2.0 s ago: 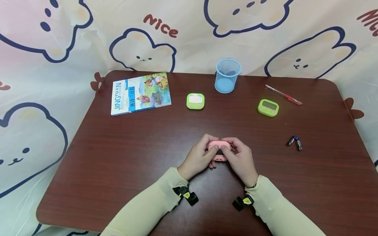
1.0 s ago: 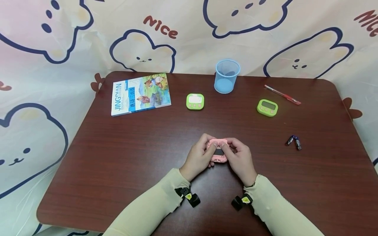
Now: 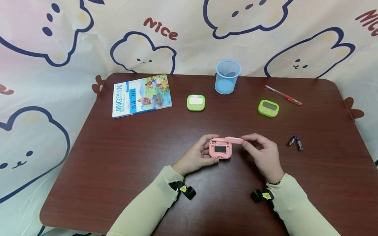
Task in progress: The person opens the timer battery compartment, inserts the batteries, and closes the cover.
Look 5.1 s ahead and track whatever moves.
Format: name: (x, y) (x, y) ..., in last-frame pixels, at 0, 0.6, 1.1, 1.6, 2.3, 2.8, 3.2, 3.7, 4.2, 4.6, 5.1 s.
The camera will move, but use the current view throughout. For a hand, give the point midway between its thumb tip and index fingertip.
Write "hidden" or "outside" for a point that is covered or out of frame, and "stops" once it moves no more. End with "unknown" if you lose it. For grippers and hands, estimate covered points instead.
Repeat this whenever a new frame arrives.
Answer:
pink battery cover: (234, 140) (252, 145) (253, 147) (252, 146) (252, 146) (252, 146) (252, 146) hidden hidden hidden hidden
black AAA battery: (299, 144) (299, 144) (299, 144) (299, 144) (302, 142) (303, 141) (297, 141) (242, 144) (223, 143) stops
right hand: (238, 139) (254, 142) (254, 148) (254, 147) (294, 144) (298, 141) (289, 144) (242, 146) (228, 143) (226, 143) (225, 145)

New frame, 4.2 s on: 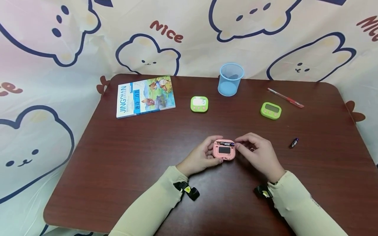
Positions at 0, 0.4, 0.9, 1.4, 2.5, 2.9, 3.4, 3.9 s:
pink battery cover: hidden hidden hidden hidden (245, 143) (231, 141) (224, 142) (223, 140)
right hand: (232, 144) (230, 144) (229, 146) (240, 139) (246, 145) (233, 143) (224, 140) (222, 140)

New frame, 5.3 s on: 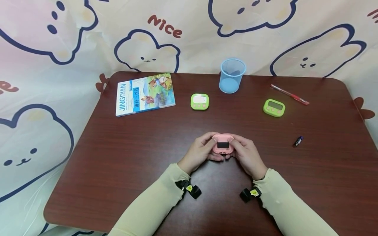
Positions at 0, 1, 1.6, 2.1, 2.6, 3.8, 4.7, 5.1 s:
pink digital timer: (223, 144) (221, 141) (220, 140) (218, 140) (220, 137) (223, 136) (222, 136) (224, 133)
left hand: (217, 136) (211, 135) (216, 139) (215, 138) (209, 130) (209, 139) (213, 135) (215, 133)

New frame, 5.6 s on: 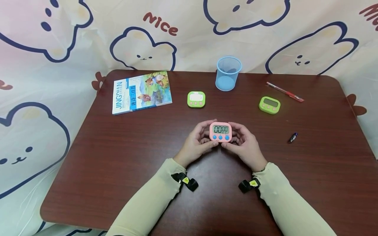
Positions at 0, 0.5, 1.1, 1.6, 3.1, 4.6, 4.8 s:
pink digital timer: (221, 132) (222, 128) (229, 110) (229, 99) stops
green digital timer: (269, 105) (269, 105) (269, 105) (269, 105) (270, 104) (227, 138) (222, 140)
left hand: (212, 131) (214, 127) (220, 111) (220, 99) (252, 107) (218, 137) (213, 141)
right hand: (221, 134) (223, 131) (230, 112) (231, 100) (269, 104) (227, 138) (222, 142)

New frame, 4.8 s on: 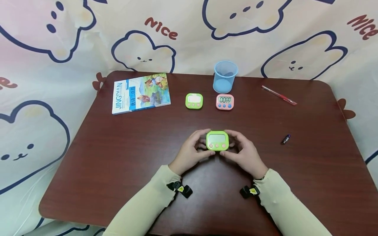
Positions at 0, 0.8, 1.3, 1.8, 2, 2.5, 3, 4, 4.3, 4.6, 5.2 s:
green digital timer: (217, 140) (219, 142) (219, 145) (216, 145) (214, 142) (216, 138) (218, 143) (216, 140) (219, 145) (216, 149) (217, 151)
green battery cover: hidden hidden hidden (216, 152) (215, 149) (221, 142) (224, 141) (217, 133) (220, 138) (216, 142) (217, 142)
left hand: (209, 141) (211, 144) (211, 147) (208, 145) (206, 142) (202, 138) (208, 142) (205, 138) (210, 143) stops

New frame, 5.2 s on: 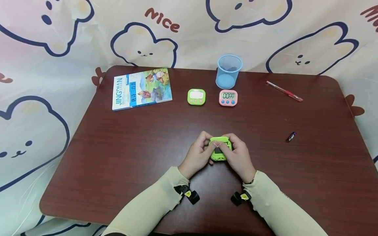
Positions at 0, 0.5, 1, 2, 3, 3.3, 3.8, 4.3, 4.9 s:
green battery cover: (220, 140) (223, 137) (222, 139) (245, 139) stops
black AAA battery: (291, 136) (291, 136) (291, 136) (291, 136) (291, 136) (291, 137) (292, 138) (278, 140) (241, 141)
right hand: (214, 141) (218, 138) (224, 138) (245, 139) (253, 136) (276, 133) (290, 139) (271, 142) (238, 143)

